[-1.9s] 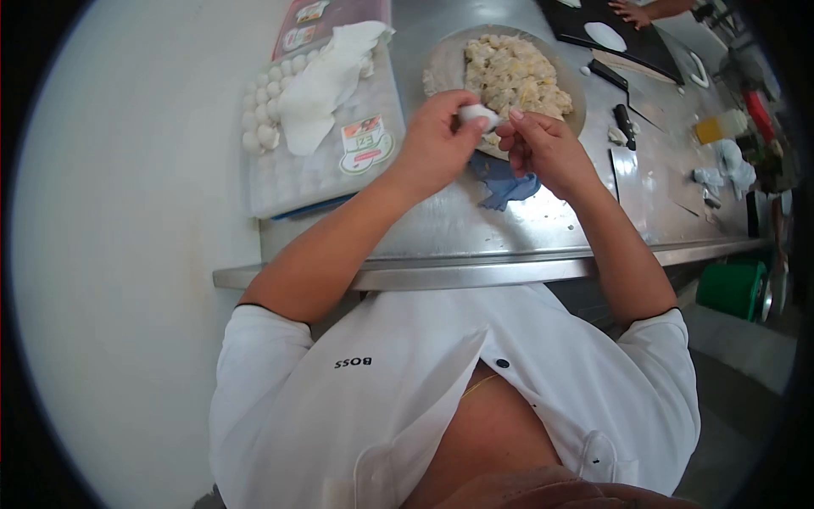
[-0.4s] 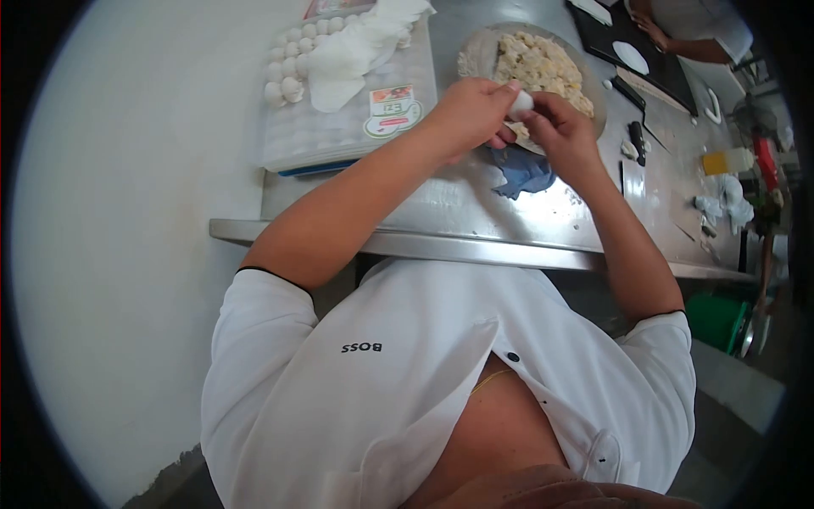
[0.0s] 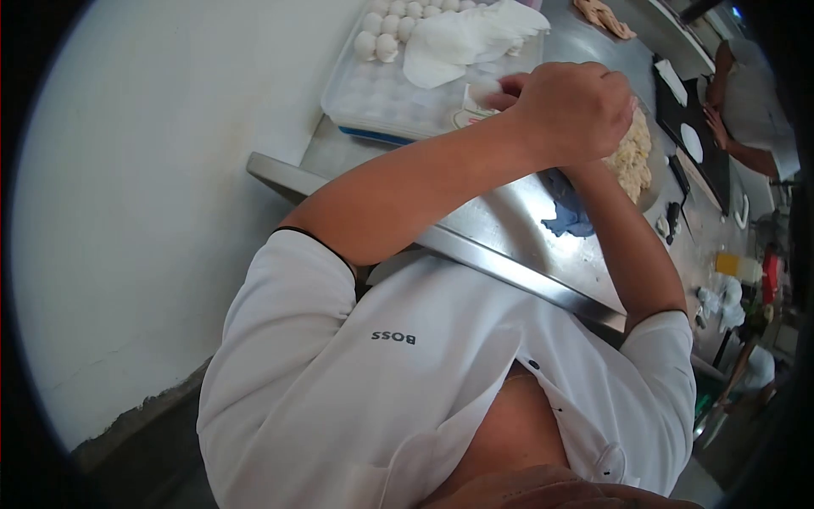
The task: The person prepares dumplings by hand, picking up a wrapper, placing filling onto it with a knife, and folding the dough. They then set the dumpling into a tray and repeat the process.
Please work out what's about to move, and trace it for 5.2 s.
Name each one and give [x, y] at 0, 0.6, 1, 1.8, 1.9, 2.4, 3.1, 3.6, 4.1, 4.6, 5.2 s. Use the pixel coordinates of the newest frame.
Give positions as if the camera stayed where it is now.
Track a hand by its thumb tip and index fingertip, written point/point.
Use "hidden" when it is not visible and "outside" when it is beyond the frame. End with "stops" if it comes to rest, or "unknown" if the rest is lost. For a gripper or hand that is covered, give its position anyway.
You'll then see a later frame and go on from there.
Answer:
white folded dumpling: [540, 120] [419, 74] [357, 61] stops
stack of white dough wrappers: [464, 38] [464, 38] [464, 38] [480, 34] [488, 34] [577, 143] [574, 180] [525, 142] [459, 130] [470, 134] [475, 143]
left hand: [629, 106]/[610, 98] [591, 61]/[570, 60] [511, 1]/[494, 1] [455, 11]/[448, 10] [471, 12]/[462, 13] [583, 101]/[572, 108] [571, 141]/[562, 137] [503, 102]/[494, 89] [464, 104]/[459, 100] [482, 99]/[491, 98] [499, 115]/[510, 111]
right hand: [494, 93]/[495, 78] [347, 59]/[363, 57] [473, 17]/[476, 7] outside [547, 5]/[544, 4] [631, 136]/[625, 129] [618, 170]/[607, 155] [606, 132]/[600, 127] [547, 118]/[547, 116] [553, 121]/[553, 121] [506, 144]/[530, 151]

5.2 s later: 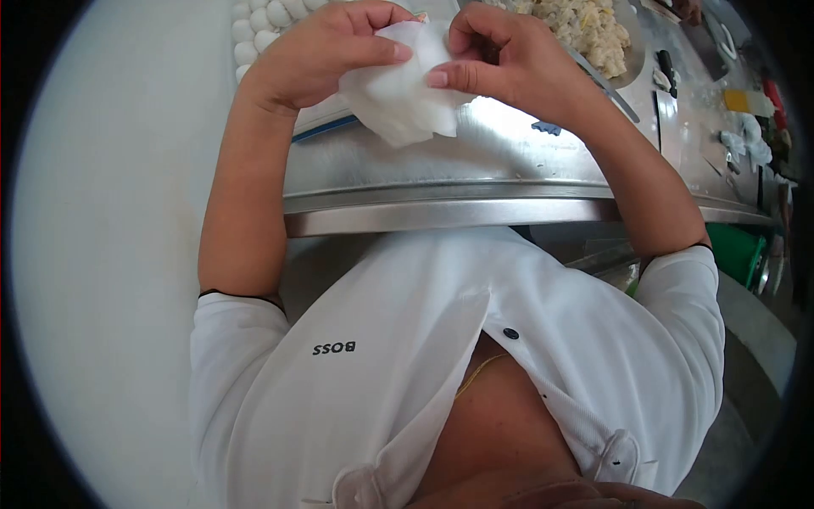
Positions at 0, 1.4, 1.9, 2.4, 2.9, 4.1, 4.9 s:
stack of white dough wrappers: [404, 92] [402, 87] [404, 86] [421, 96] [429, 80] [534, 127] [402, 87]
left hand: [409, 48]/[424, 34] [407, 52]/[425, 39] [407, 42]/[420, 32] [438, 54]/[446, 42] [410, 39]/[419, 29] [364, 28]/[359, 32] [411, 52]/[432, 34]
right hand: [436, 79]/[473, 69] [430, 66]/[447, 63] [453, 65]/[452, 61] [488, 64]/[482, 70] [521, 30]/[507, 36] [566, 100]/[536, 98] [451, 67]/[458, 31]

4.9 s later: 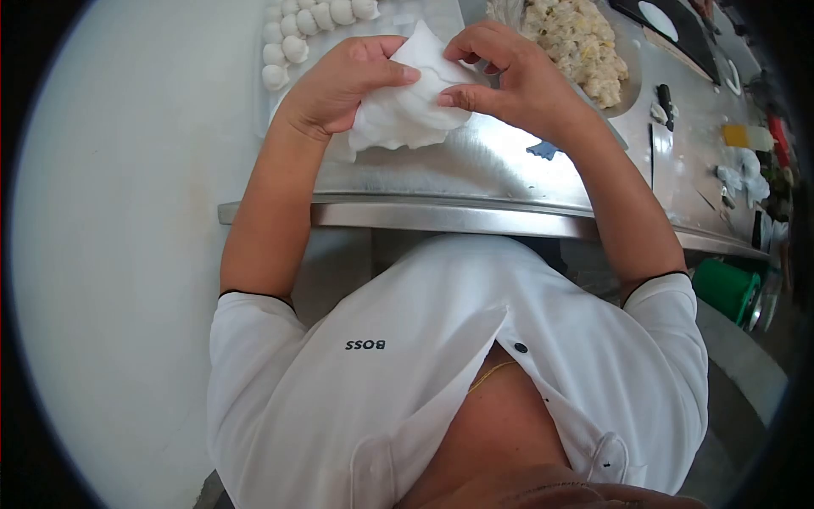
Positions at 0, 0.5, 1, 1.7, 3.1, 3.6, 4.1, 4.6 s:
stack of white dough wrappers: [407, 99] [415, 109] [417, 108] [350, 73] [426, 109] [425, 113] [430, 114] [436, 113]
left hand: [417, 69]/[438, 57] [428, 78]/[442, 67] [427, 78]/[440, 67] [341, 23]/[355, 16] [434, 80]/[448, 66] [431, 82]/[444, 69] [432, 85]/[444, 81] [432, 89]/[443, 89]
right hand: [450, 85]/[459, 55] [450, 74]/[454, 63] [450, 70]/[449, 61] [519, 0]/[502, 1] [447, 80]/[458, 58] [448, 69]/[459, 69] [451, 65]/[463, 71] [445, 66]/[453, 75]

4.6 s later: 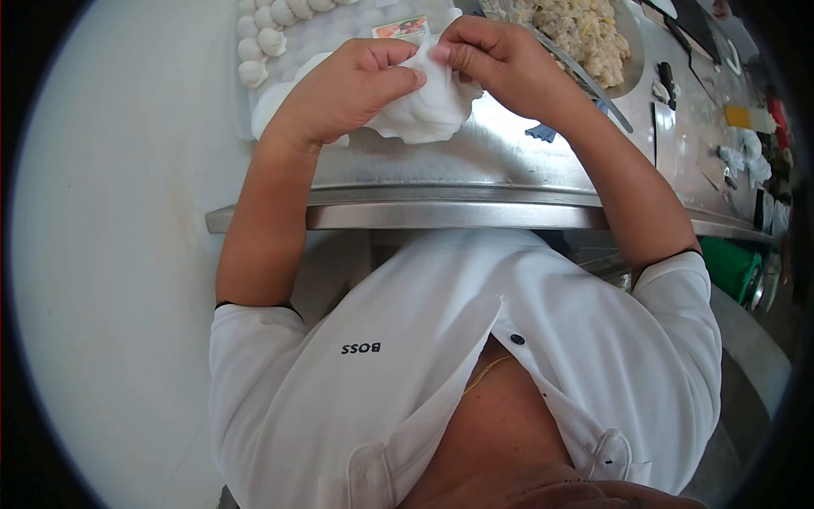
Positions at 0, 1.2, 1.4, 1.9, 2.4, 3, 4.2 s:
stack of white dough wrappers: [427, 102] [407, 69] [412, 73] [416, 80] [366, 46] [321, 31] [334, 47]
left hand: [420, 76]/[433, 74] [391, 33]/[412, 27] [397, 39]/[419, 32] [411, 37]/[426, 37] [345, 17]/[357, 22] outside [279, 10]/outside
right hand: [435, 50]/[443, 58] [454, 33]/[449, 38] [448, 39]/[441, 45] [447, 33]/[442, 41] outside outside outside

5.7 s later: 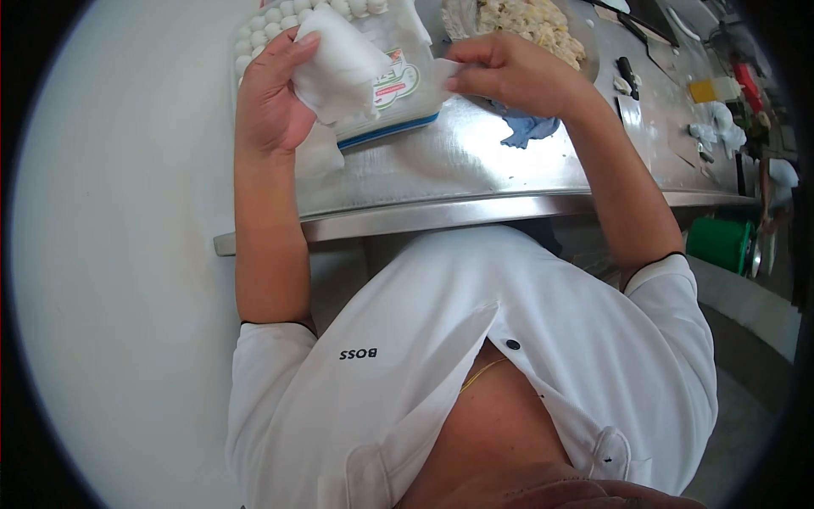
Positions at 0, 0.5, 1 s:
single white dough wrapper: [439, 76] [440, 51] [496, 50]
right hand: [455, 78]/[457, 71] [436, 42]/[439, 44] [501, 31]/[503, 27]

